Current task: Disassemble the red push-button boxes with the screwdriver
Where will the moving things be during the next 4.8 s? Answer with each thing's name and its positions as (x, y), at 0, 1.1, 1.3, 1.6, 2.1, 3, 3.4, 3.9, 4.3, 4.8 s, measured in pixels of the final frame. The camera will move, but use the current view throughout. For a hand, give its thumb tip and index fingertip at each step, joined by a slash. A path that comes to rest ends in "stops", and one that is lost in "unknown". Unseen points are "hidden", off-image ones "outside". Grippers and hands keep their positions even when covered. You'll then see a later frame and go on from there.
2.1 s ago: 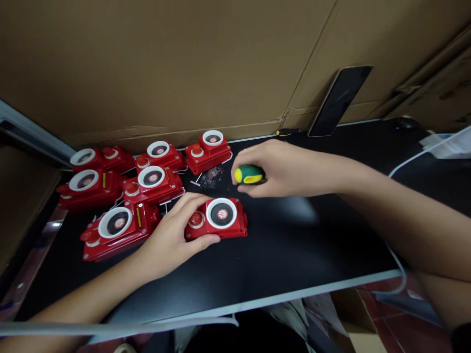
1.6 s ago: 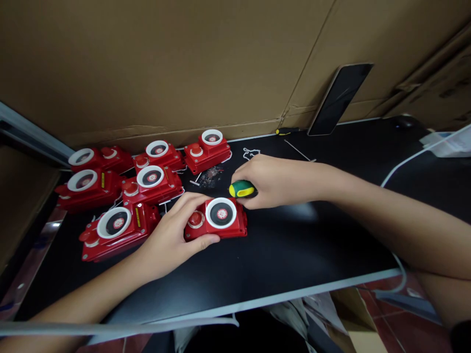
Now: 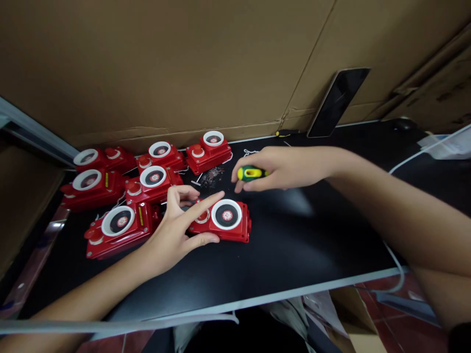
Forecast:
green and yellow screwdriver: (252, 174) (244, 196) (243, 200) (299, 145) (285, 174) (271, 178) (257, 172) (263, 177) (261, 174) (260, 180)
red push-button box with white ring: (220, 221) (227, 223) (218, 218) (219, 209) stops
left hand: (219, 235)/(220, 195) (230, 272)/(216, 199) (218, 240)/(212, 198) (211, 226)/(209, 194) (217, 226)/(211, 196) stops
right hand: (242, 189)/(236, 186) (231, 209)/(228, 186) (228, 207)/(236, 192) (257, 90)/(293, 166) (268, 144)/(291, 195) (233, 209)/(255, 187) (228, 198)/(248, 183) (252, 213)/(239, 190) (242, 206)/(250, 187) (245, 209)/(267, 191)

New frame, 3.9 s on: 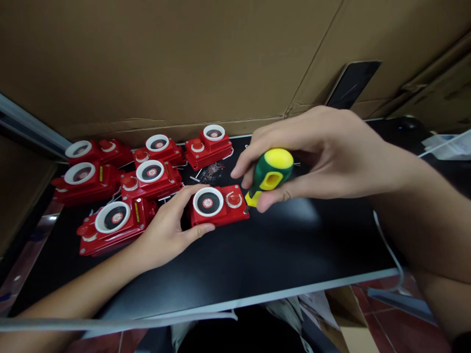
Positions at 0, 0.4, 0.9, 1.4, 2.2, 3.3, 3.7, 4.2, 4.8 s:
green and yellow screwdriver: (268, 175) (265, 171) (264, 178) (272, 168) (268, 166) (258, 164) (259, 161) (262, 162) (271, 157)
left hand: (217, 224)/(209, 191) (216, 223)/(209, 190) (216, 223)/(209, 190) (215, 224)/(207, 189) (217, 224)/(209, 189) (214, 217)/(202, 185) stops
right hand: (255, 213)/(241, 188) (244, 205)/(253, 184) (248, 209)/(271, 189) (265, 195)/(253, 180) (248, 209)/(248, 184) (249, 195)/(223, 166) (250, 193)/(236, 156) (260, 187)/(245, 161) (266, 177)/(253, 156)

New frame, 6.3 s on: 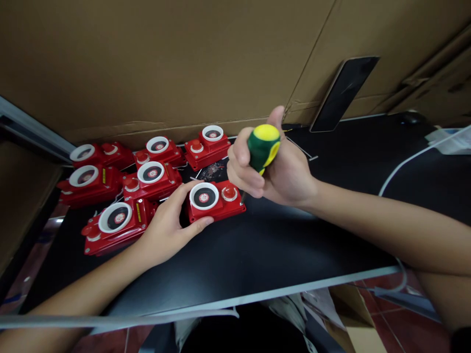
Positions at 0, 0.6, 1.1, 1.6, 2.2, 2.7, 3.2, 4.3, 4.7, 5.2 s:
green and yellow screwdriver: (261, 152) (259, 144) (255, 189) (239, 202) (313, 144) (367, 122) (262, 128) (266, 143) (240, 143) (235, 138)
right hand: (289, 79)/(240, 160) (310, 91)/(241, 157) (234, 219)/(246, 198) (248, 201)/(243, 206) (299, 151)/(302, 153) (345, 105)/(339, 122) (226, 122)/(251, 141) (236, 148)/(255, 153) (213, 164)/(233, 156) (214, 160)/(234, 142)

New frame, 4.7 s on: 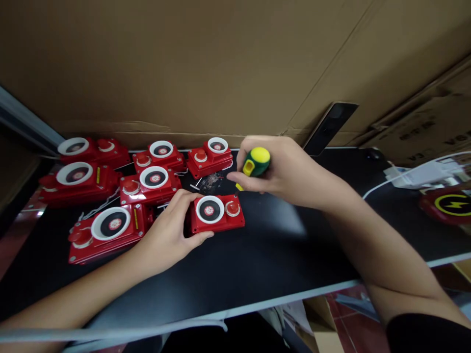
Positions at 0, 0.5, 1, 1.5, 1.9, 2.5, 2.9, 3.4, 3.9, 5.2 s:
green and yellow screwdriver: (254, 165) (254, 162) (268, 165) (263, 173) (263, 165) (272, 178) (268, 178) (268, 169) (270, 169) (271, 174)
left hand: (210, 229)/(204, 203) (213, 230)/(204, 203) (215, 233)/(207, 205) (215, 234)/(208, 206) (216, 234)/(210, 205) (216, 235)/(210, 206) stops
right hand: (227, 180)/(246, 175) (234, 179)/(250, 164) (255, 176)/(259, 164) (262, 185)/(252, 171) (250, 179)/(249, 164) (282, 195)/(255, 179) (265, 196)/(258, 173) (249, 190)/(244, 160) (266, 187)/(254, 167) (265, 198)/(247, 158)

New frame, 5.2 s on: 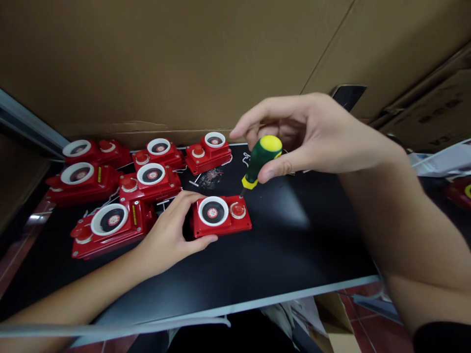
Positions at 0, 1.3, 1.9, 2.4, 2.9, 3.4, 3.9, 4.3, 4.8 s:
green and yellow screwdriver: (261, 161) (257, 157) (260, 166) (255, 153) (254, 151) (269, 159) (251, 149) (253, 152) (360, 96)
right hand: (255, 187)/(235, 145) (264, 161)/(253, 147) (254, 187)/(241, 161) (257, 167)/(239, 160) (251, 177)/(235, 161) (257, 193)/(240, 166) (251, 194)/(240, 165) (250, 191)/(238, 169) (326, 135)/(333, 95)

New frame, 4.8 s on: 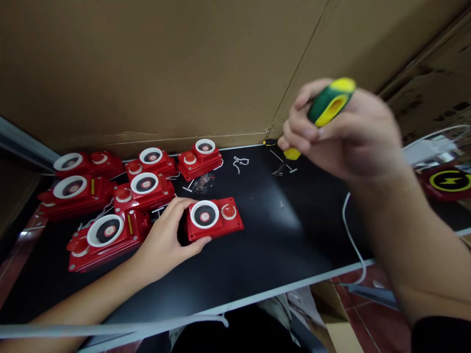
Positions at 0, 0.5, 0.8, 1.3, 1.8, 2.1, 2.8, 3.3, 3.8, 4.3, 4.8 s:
green and yellow screwdriver: (321, 113) (326, 220) (298, 208) (293, 180) (232, 225) (230, 229) (233, 211) (231, 210) (245, 186) (242, 188) (253, 196)
red push-button box with white ring: (215, 219) (214, 219) (215, 219) (215, 220) (211, 222) (210, 224) (213, 222) (213, 221) (215, 222) (219, 239) (216, 225)
left hand: (207, 232)/(200, 209) (205, 231)/(198, 207) (204, 231)/(199, 208) (206, 235)/(201, 210) (206, 237)/(201, 212) (205, 237)/(201, 213) (209, 241)/(204, 212) (212, 242)/(203, 212) (208, 235)/(202, 210) (215, 260)/(207, 227) (211, 245)/(200, 213)
right hand: (299, 144)/(301, 112) (305, 223)/(300, 205) (293, 207)/(283, 205) (267, 183)/(266, 172) (207, 232)/(205, 205) (207, 233)/(202, 204) (212, 235)/(195, 212) (208, 225)/(209, 202) (238, 197)/(231, 191) (234, 193)/(230, 186) (255, 204)/(224, 192)

